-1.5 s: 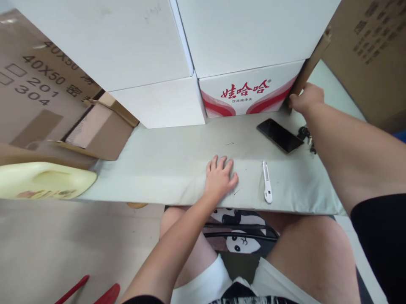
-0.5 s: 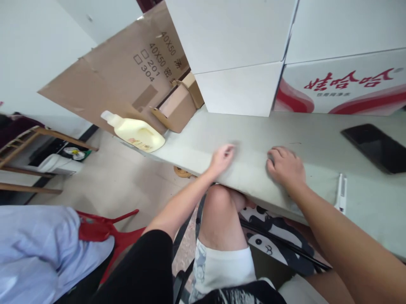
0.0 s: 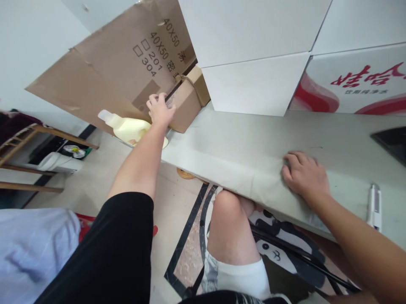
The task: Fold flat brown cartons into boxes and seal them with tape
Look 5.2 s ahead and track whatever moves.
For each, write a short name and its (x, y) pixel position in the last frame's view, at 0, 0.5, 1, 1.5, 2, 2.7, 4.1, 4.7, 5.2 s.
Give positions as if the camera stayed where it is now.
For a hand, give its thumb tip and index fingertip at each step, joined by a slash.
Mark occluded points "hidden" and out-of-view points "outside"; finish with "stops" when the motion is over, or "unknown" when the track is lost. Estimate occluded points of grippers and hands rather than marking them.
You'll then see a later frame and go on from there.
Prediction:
small brown cardboard box: (182, 106) (202, 119) (227, 135) (260, 139) (283, 150) (301, 168) (287, 168) (295, 201) (300, 197)
right hand: (286, 164)/(284, 159) (286, 164)/(284, 159) (287, 165)/(284, 159) (295, 164)/(290, 161) (338, 186)/(347, 157) (360, 198)/(330, 176) (352, 186)/(335, 168) (370, 226)/(377, 187) (364, 191)/(339, 182)

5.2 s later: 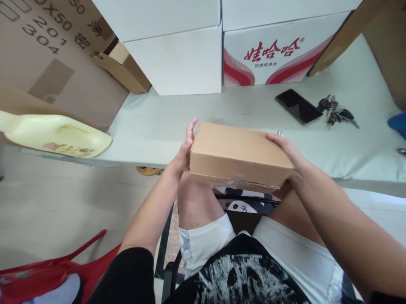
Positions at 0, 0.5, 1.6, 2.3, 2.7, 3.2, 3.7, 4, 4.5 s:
small brown cardboard box: (239, 156) (241, 157) (239, 143) stops
white utility knife: (280, 133) (280, 133) (280, 133) (280, 133) (280, 133) (307, 151) (311, 120) (285, 126) (291, 118)
left hand: (192, 140)/(201, 121) (194, 143)/(208, 126) (216, 125)/(218, 117) (228, 144)/(234, 130) (229, 145)/(235, 135) (229, 145)/(235, 135) (230, 145)/(235, 135) (234, 140)/(236, 133) (235, 141)/(235, 133)

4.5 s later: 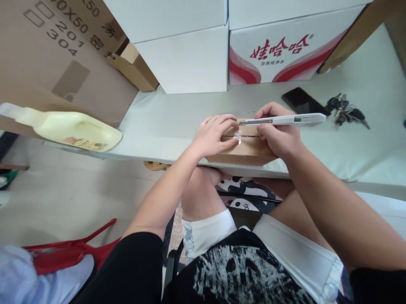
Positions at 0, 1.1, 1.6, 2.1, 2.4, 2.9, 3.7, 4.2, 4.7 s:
white utility knife: (284, 120) (269, 124) (268, 125) (268, 126) (266, 126) (266, 126) (268, 125) (271, 125) (277, 124)
right hand: (255, 128)/(256, 123) (243, 124)/(250, 138) (246, 127)/(249, 140) (246, 127)/(247, 139) (246, 129)/(251, 141) (246, 130)/(249, 139) (247, 129)/(245, 136) (250, 128)/(251, 137) (256, 127)/(256, 135)

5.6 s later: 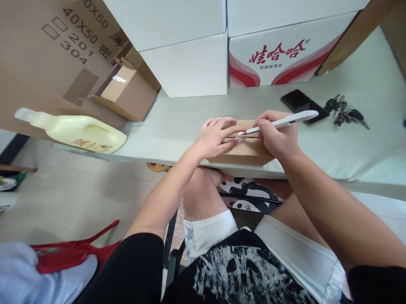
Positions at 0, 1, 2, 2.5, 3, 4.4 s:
small brown cardboard box: (241, 144) (240, 143) (241, 143) (241, 143) (242, 142) (246, 151)
white utility knife: (281, 122) (267, 126) (269, 126) (292, 120) (305, 139) (311, 155)
left hand: (236, 141)/(245, 132) (235, 141)/(241, 137) (236, 140)/(243, 135) (236, 139)/(240, 127) (235, 146)/(238, 134) (211, 152)/(213, 149)
right hand: (259, 124)/(257, 132) (247, 130)/(251, 137) (249, 130)/(256, 136) (263, 120)/(265, 129) (301, 146)/(304, 141) (265, 178)/(261, 163)

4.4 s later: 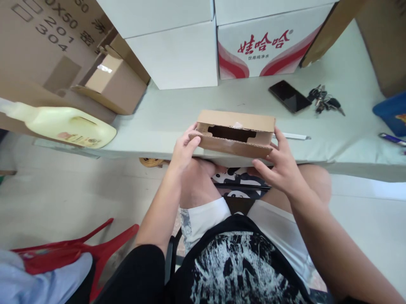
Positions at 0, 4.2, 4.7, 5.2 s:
small brown cardboard box: (235, 137) (272, 132) (277, 144) (387, 107)
left hand: (201, 138)/(203, 137) (207, 129)/(201, 133) unknown
right hand: (253, 161)/(249, 148) (265, 173)/(256, 172) (271, 174)/(261, 164) (305, 156)/(302, 152)

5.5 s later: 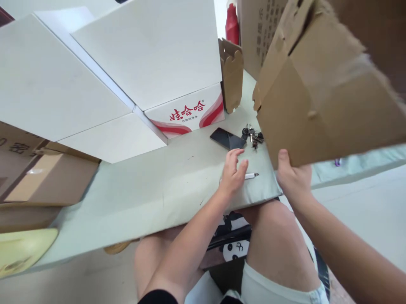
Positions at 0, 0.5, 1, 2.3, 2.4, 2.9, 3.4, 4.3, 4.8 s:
small brown cardboard box: (320, 93) (248, 76) (252, 81) stops
small brown cardboard box: (51, 179) (51, 179) (51, 179) (53, 196) (56, 197) (54, 203) (104, 188) (174, 194) (181, 204)
left hand: (244, 158)/(244, 152) (240, 152)/(242, 147) (229, 163)/(232, 158) (68, 193)/(37, 187) (67, 196)/(28, 195) (63, 200)/(30, 200) (118, 194)/(102, 184) (174, 206)/(167, 199) (185, 222)/(179, 216)
right hand: (279, 148)/(276, 145) (251, 101)/(254, 101) (256, 122)/(261, 106) (164, 215)/(162, 207) (164, 215)/(162, 208) (164, 215)/(163, 207) (164, 215)/(163, 206) (211, 229)/(206, 228) (202, 192)/(201, 190)

